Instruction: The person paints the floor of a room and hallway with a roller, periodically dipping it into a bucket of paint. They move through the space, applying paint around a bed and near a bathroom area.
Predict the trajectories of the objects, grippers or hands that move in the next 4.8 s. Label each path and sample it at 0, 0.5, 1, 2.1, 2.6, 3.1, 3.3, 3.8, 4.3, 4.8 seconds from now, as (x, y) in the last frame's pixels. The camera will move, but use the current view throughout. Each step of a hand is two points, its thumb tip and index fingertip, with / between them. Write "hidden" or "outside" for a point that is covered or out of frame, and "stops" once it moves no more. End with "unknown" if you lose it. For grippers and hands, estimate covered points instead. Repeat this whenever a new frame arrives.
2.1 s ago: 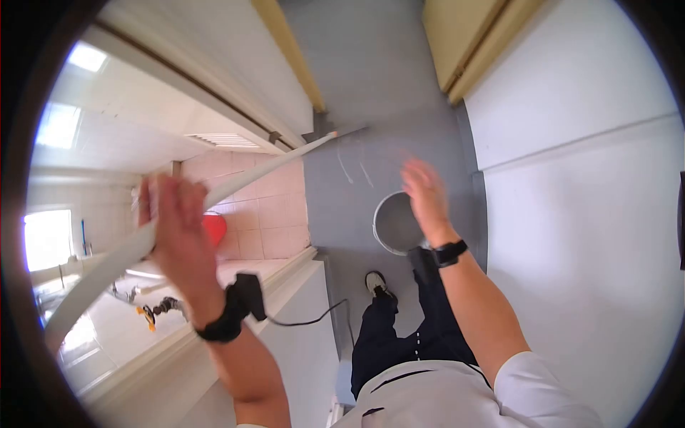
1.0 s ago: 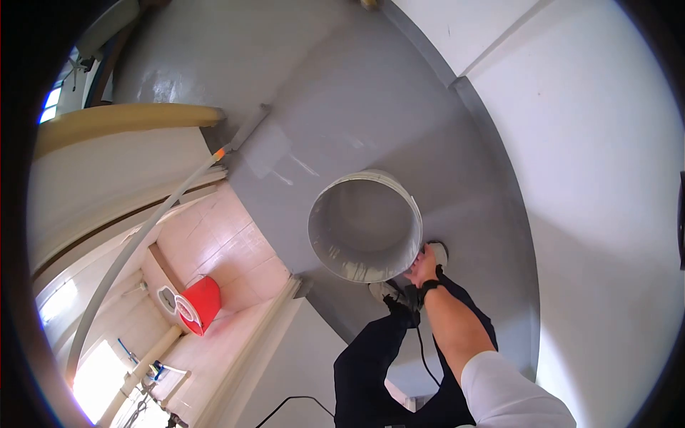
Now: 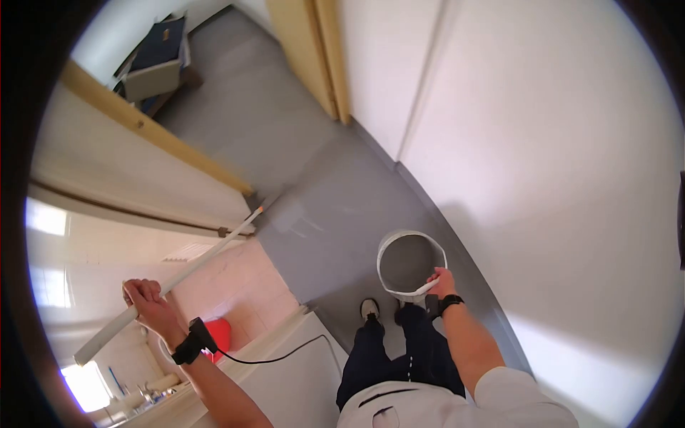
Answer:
paint roller on long white pole: (195, 265) (255, 302) (277, 357) (522, 303) (385, 151) (327, 215) (308, 237) (244, 207) (228, 207) (227, 212)
white bucket of gray paint: (411, 263) (509, 332) (480, 393) hidden (474, 351) stops
left hand: (126, 280)/(140, 291) (151, 319)/(164, 319) (181, 402)/(185, 392) unknown
right hand: (436, 267)/(434, 271) (523, 340)/(520, 342) (490, 403)/(488, 403) (501, 265)/(496, 259) (342, 202)/(347, 213) unknown

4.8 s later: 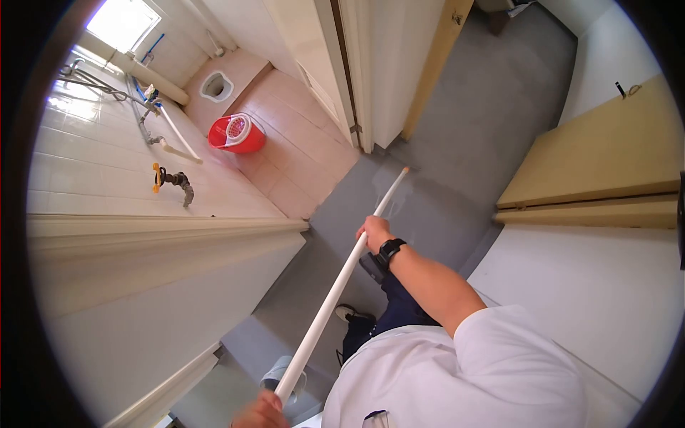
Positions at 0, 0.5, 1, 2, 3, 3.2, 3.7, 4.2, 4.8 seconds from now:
paint roller on long white pole: (361, 244) (340, 259) (281, 327) (282, 284) (275, 286) (274, 295) (272, 298) (243, 344) (262, 290)
left hand: outside (245, 415)/(256, 413) outside (187, 422)/(205, 426) (190, 417)/(197, 419) (186, 423)/outside (197, 423)/(200, 426) outside (138, 404)/(151, 410)
right hand: (369, 221)/(364, 224) (363, 219)/(360, 220) (311, 277)/(309, 276) (318, 247)/(316, 246) (306, 248)/(306, 248) (305, 257)/(304, 257) (305, 256)/(305, 256) (273, 323)/(273, 321) (295, 257)/(293, 255)

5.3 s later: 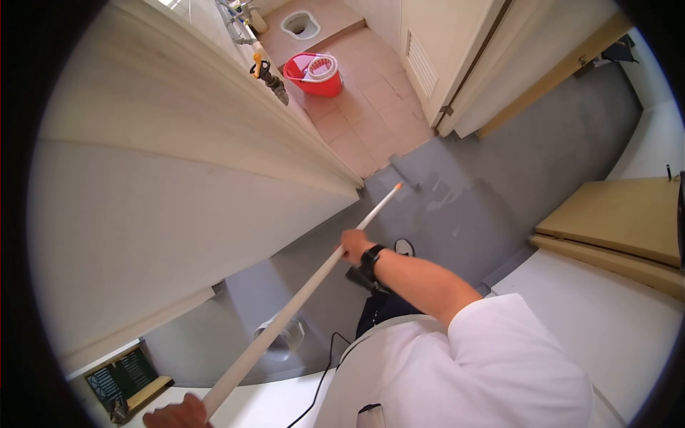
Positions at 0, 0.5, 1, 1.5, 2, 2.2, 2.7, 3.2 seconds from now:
paint roller on long white pole: (335, 257) (314, 258) (340, 235) (320, 287) (330, 280) (323, 298) (308, 281) (349, 308)
right hand: (339, 248)/(347, 248) (314, 254)/(316, 249) (343, 223)/(340, 220) (325, 276)/(328, 270) (340, 267)/(340, 264) (333, 281)/(335, 277) (315, 263)/(315, 259) (358, 273)/(358, 268)

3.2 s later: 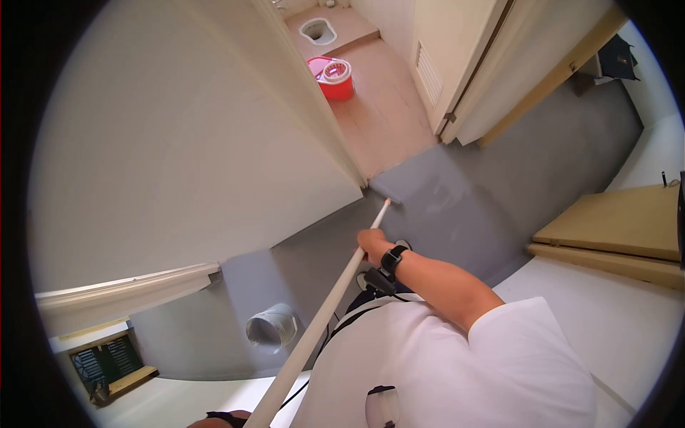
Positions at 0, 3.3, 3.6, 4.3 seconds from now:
paint roller on long white pole: (355, 260) hidden (404, 232) (302, 291)

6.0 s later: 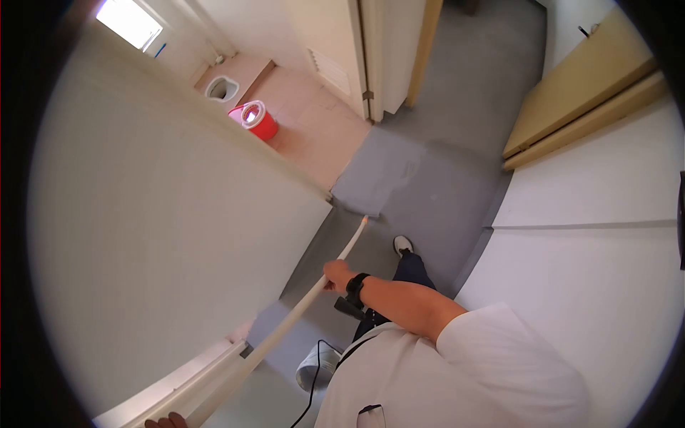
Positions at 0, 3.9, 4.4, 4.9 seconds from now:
paint roller on long white pole: (319, 286) hidden hidden (428, 241)

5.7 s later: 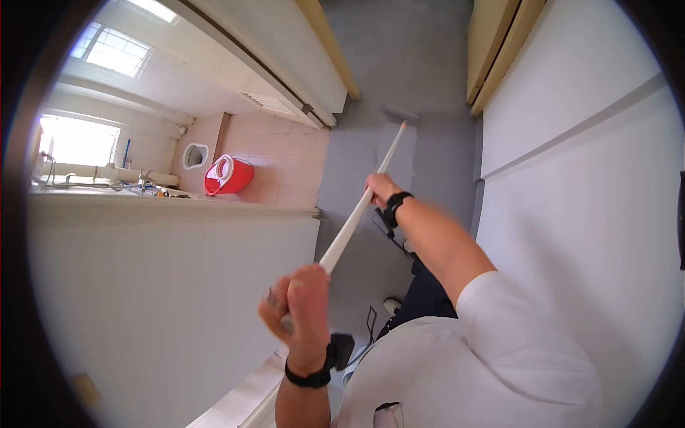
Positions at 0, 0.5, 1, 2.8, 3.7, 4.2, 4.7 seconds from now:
paint roller on long white pole: (364, 201) (342, 249) (322, 295) (342, 308) (396, 177) (373, 272) (351, 353)

